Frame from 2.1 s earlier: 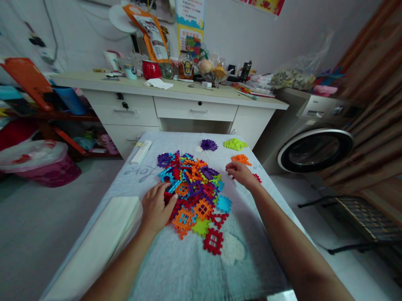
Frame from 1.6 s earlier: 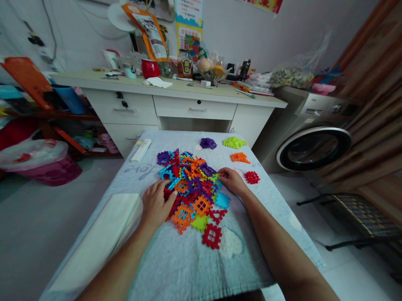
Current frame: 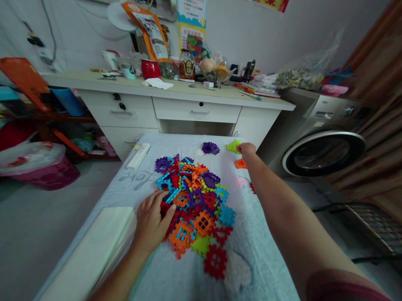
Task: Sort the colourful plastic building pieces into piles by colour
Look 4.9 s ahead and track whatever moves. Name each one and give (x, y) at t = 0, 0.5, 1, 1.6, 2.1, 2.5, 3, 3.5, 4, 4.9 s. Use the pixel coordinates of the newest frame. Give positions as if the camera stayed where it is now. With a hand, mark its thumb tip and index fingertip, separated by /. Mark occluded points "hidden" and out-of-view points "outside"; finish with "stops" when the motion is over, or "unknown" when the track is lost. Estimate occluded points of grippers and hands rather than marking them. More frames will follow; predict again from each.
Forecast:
purple square frame piece: (211, 178) (211, 178) (211, 178) (219, 173) (208, 155) (207, 149) hidden hidden hidden hidden
orange building piece: hidden hidden hidden hidden hidden hidden hidden (213, 181) (251, 162) (246, 164)
left hand: (173, 205)/(169, 193) (173, 205)/(169, 194) (173, 205)/(170, 194) (173, 205)/(169, 194) (172, 205)/(169, 194) (172, 205)/(167, 192) (171, 206)/(160, 189) (173, 212)/(166, 193) (173, 215)/(170, 194) (172, 161)/(171, 161)
right hand: (236, 143)/(242, 144) (238, 153)/(241, 152) (225, 188)/(222, 182) (226, 172)/(223, 173) (212, 155)/(214, 156) (211, 154)/(212, 152) (207, 174)/(204, 172) (220, 183)/(221, 181) (255, 165)/(255, 165) (230, 196)/(227, 191)

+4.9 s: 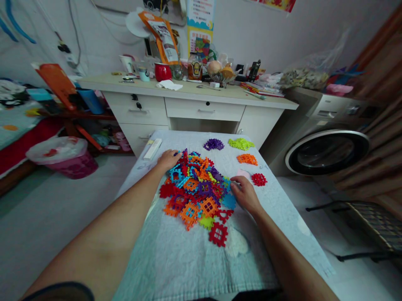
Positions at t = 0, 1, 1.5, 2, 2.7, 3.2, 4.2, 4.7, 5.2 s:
light blue solid square piece: (229, 201) (229, 201) (235, 198) (268, 203) (269, 206) (269, 208) (269, 208) hidden hidden
light blue window piece: hidden hidden (227, 186) (227, 186) (227, 186) (227, 185) (269, 196) (270, 203) (268, 203)
purple patterned building piece: (176, 160) (191, 179) (180, 174) stops
red window piece: (219, 234) (219, 234) (223, 236) hidden hidden (219, 222) stops
left hand: (182, 154)/(180, 154) (197, 185)/(196, 170) (234, 262)/(236, 227) (234, 237)/(232, 222) (238, 237)/(235, 222) (188, 190)/(182, 177) (184, 191)/(176, 176) stops
right hand: (232, 184)/(230, 181) (235, 196)/(233, 190) (238, 202)/(234, 200) (272, 202)/(271, 197) (252, 198)/(252, 187) (231, 194)/(224, 182) (271, 192)/(268, 193) (275, 196)/(274, 194) (258, 184)/(262, 177)

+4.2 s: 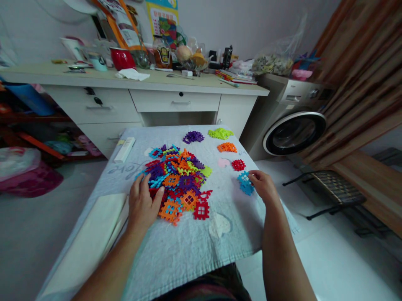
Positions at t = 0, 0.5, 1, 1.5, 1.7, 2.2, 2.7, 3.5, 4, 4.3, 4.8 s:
lime green solid square piece: (207, 171) (207, 171) (207, 171) (207, 171) (207, 171) (210, 170) (214, 168) (217, 169) (221, 141) (220, 138) (219, 133)
right hand: (248, 175)/(246, 176) (252, 178)/(251, 176) (237, 170)/(241, 163) (223, 170)/(222, 164) (209, 179)/(207, 168) (213, 177)/(212, 171) (219, 175)/(216, 165) (221, 170)/(220, 165) (222, 140)/(227, 141) unknown

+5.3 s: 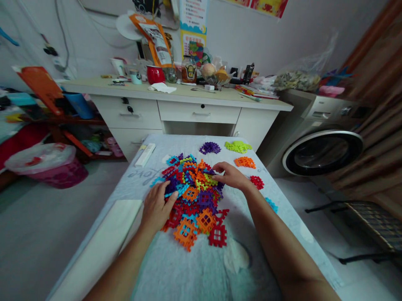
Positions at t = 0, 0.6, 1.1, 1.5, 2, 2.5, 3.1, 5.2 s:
purple solid building piece: (212, 172) (211, 170) (212, 164) (209, 146) (206, 145) (208, 147) hidden hidden
right hand: (214, 177)/(213, 172) (212, 174)/(213, 169) (216, 169)/(216, 164) (213, 151)/(212, 147) (209, 147)/(209, 143) (201, 162)/(197, 157) (202, 164)/(199, 159) unknown

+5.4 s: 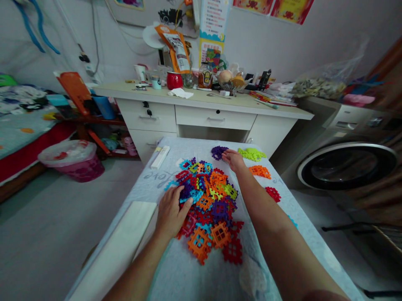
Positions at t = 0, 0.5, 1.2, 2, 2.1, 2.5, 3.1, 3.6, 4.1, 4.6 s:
purple building piece: hidden hidden (212, 177) (218, 152) (217, 153) (218, 151) hidden hidden hidden hidden
right hand: (224, 154)/(228, 151) (220, 170)/(216, 167) (218, 179)/(219, 177) (221, 151)/(226, 149) (221, 152)/(225, 150) (214, 159)/(211, 159) (194, 164)/(189, 160) (202, 165)/(197, 164) (198, 164)/(196, 166) (190, 165)/(185, 167)

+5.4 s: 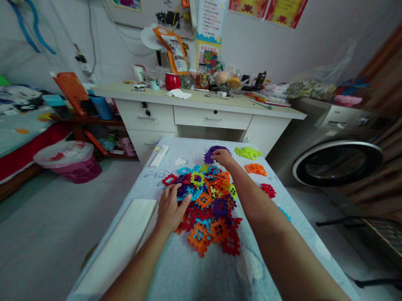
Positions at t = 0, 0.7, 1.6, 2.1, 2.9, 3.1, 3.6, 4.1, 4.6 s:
light blue open building piece: hidden (213, 170) (213, 170) (219, 171) (283, 212) (290, 223) (288, 225) (298, 235) (298, 235)
right hand: (211, 157)/(213, 157) (218, 149)/(219, 146) (219, 174)/(213, 171) (225, 169)/(222, 168) (276, 200)/(276, 201) (283, 210)/(281, 211) (279, 217)/(273, 210) (249, 200)/(243, 193) (242, 195)/(242, 193)

